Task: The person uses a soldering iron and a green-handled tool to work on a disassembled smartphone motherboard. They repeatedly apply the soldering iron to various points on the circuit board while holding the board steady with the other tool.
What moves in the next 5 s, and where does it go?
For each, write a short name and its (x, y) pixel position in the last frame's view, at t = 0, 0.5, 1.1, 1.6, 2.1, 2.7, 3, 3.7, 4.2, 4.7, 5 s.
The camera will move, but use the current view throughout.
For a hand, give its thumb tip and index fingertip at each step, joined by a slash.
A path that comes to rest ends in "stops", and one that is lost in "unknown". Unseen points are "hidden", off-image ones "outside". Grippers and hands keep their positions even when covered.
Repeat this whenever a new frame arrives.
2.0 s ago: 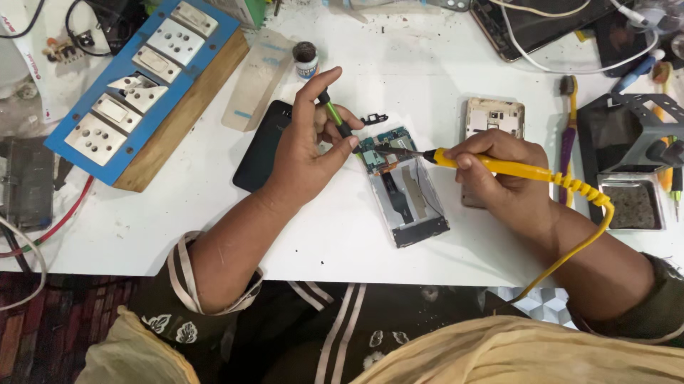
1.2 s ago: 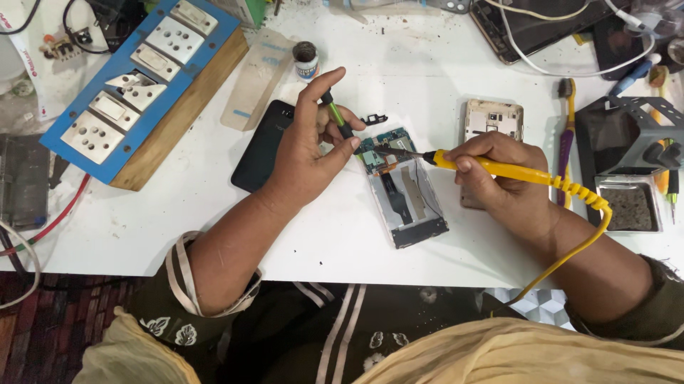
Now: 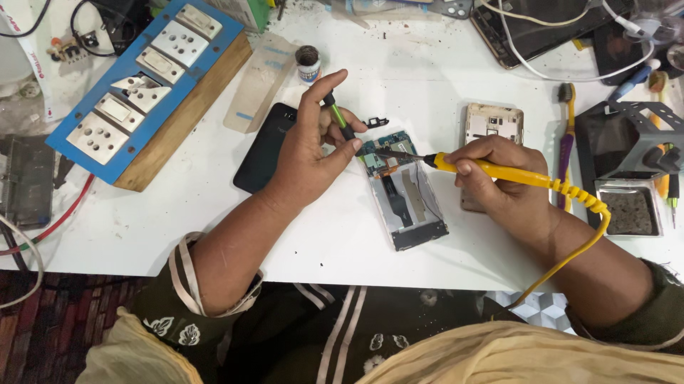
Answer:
yellow soldering iron: (487, 169) (489, 167) (490, 168) (490, 168) (495, 165) (503, 164) (502, 164) (503, 164) (504, 164) (497, 165) (506, 162)
left hand: (358, 144)/(341, 74) (358, 140)/(335, 71) (360, 141)/(335, 72) (360, 141)/(335, 73) (359, 140)/(334, 71) (360, 141)/(335, 72) (362, 140)/(335, 71) (358, 139)/(327, 66) (362, 141)/(333, 78) stops
right hand: (461, 165)/(458, 164) (465, 164)/(461, 164) (467, 162)/(463, 162) (467, 163)/(463, 163) (471, 159)/(465, 158) (481, 158)/(474, 161) (480, 159)/(474, 161) (481, 158)/(475, 161) (482, 157)/(475, 160) (478, 160)/(469, 165) (485, 153)/(476, 160)

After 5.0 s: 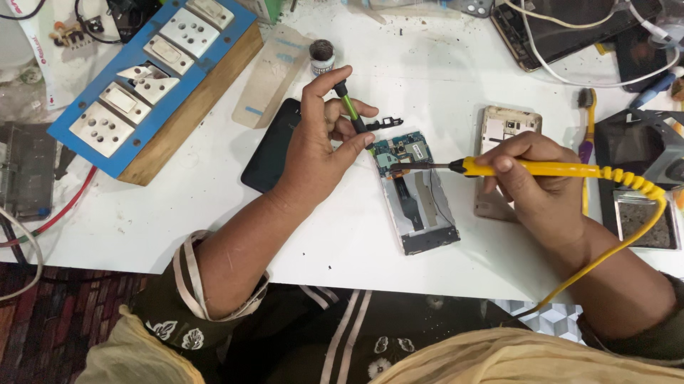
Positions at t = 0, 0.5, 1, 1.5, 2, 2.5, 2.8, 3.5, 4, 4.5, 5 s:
yellow soldering iron: (519, 167) (522, 170) (519, 171) (519, 171) (530, 163) (523, 165) (519, 168) (522, 156) (524, 160) (526, 159) (528, 155)
left hand: (371, 138)/(348, 74) (372, 138)/(347, 73) (361, 121)/(332, 65) (362, 123)/(331, 57) (362, 124)/(332, 57) (362, 124)/(335, 56) (365, 126)/(338, 58) (366, 125)/(339, 56) (370, 123)/(344, 56) (373, 125)/(348, 56) (373, 125)/(355, 59)
right hand: (498, 158)/(489, 164) (501, 161)/(493, 166) (497, 162)/(489, 167) (498, 162)/(489, 167) (511, 151)/(502, 159) (502, 153)/(494, 161) (499, 158)/(490, 164) (503, 144)/(495, 149) (505, 147)/(497, 153) (508, 145)/(499, 152) (514, 139)/(503, 148)

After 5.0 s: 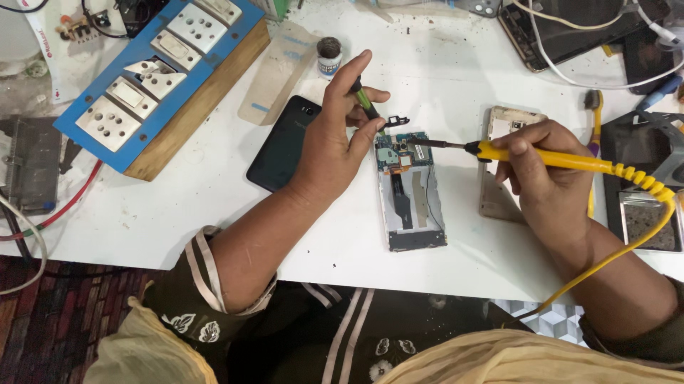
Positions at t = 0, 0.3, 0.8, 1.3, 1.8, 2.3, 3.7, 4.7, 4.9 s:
green and black screwdriver: (366, 102) (366, 103) (365, 102) (352, 99) (372, 77) (365, 87) (366, 85) (375, 87) (378, 89)
left hand: (378, 124)/(362, 57) (379, 124)/(363, 57) (377, 123)/(358, 55) (364, 114)/(335, 58) (380, 104)/(356, 37) (378, 105)/(354, 45) (382, 102)/(355, 41) (391, 108)/(367, 45) (392, 109)/(368, 45)
right hand: (519, 139)/(508, 148) (525, 136)/(515, 144) (518, 138)/(508, 147) (510, 142)/(504, 149) (500, 146)/(495, 151) (500, 149)/(495, 154) (530, 132)/(517, 143) (524, 134)/(513, 144) (523, 135)/(514, 145)

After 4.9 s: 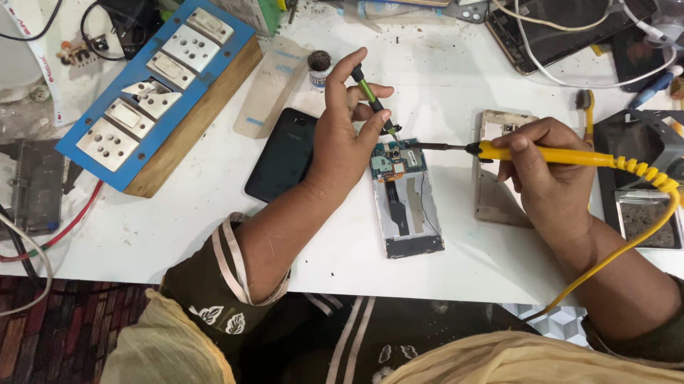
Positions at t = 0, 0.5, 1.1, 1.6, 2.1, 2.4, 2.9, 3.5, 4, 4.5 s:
yellow soldering iron: (535, 155) (540, 151) (537, 151) (537, 151) (568, 146) (559, 149) stops
green and black screwdriver: (371, 97) (372, 96) (372, 96) (374, 96) (373, 96) (373, 95) (373, 95) (378, 104) (386, 111) (390, 114)
left hand: (386, 116)/(359, 56) (387, 115)/(361, 54) (388, 116)/(361, 55) (390, 116)/(365, 55) (390, 116)/(366, 52) (389, 116)/(363, 55) (388, 116)/(364, 55) (394, 126)/(373, 64) (400, 137)/(385, 72) (404, 138)/(393, 72)
right hand: (517, 137)/(509, 147) (522, 132)/(513, 144) (518, 131)/(511, 144) (518, 134)/(511, 144) (549, 124)/(542, 143) (538, 130)/(532, 148) (535, 132)/(527, 149) (531, 132)/(524, 153) (532, 133)/(525, 152) (539, 133)/(530, 154)

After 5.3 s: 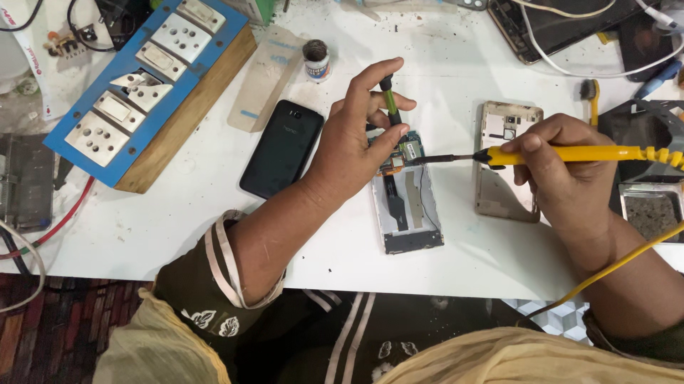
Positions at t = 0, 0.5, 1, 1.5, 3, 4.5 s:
yellow soldering iron: (553, 155) (553, 154) (553, 154) (553, 155) (554, 157) (539, 157)
green and black screwdriver: (391, 105) (391, 103) (385, 100) (354, 83) (365, 85) (367, 84)
left hand: (404, 130)/(396, 64) (405, 129)/(396, 61) (403, 124)/(383, 56) (370, 101)/(345, 37) (381, 107)/(366, 36) (383, 105)/(367, 35)

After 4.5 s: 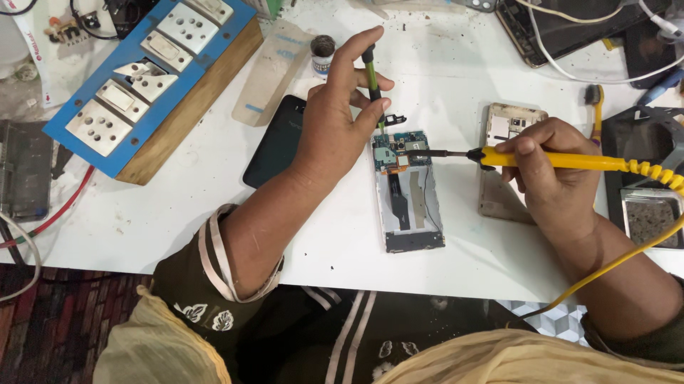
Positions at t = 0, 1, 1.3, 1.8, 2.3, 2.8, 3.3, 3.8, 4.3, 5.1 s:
green and black screwdriver: (373, 82) (372, 82) (376, 82) (378, 83) (379, 82) (357, 65) (355, 68) (362, 74) (366, 76) (375, 80)
left hand: (388, 103)/(375, 32) (389, 105)/(374, 33) (393, 105)/(381, 34) (393, 110)/(384, 39) (397, 109)/(387, 39) (377, 83)/(346, 8) (380, 86)/(345, 18) (383, 94)/(353, 25) (386, 93)/(366, 25) (393, 108)/(382, 34)
right hand: (524, 139)/(514, 153) (524, 141)/(514, 155) (523, 140)/(516, 153) (530, 131)/(521, 139) (521, 133)/(511, 141) stops

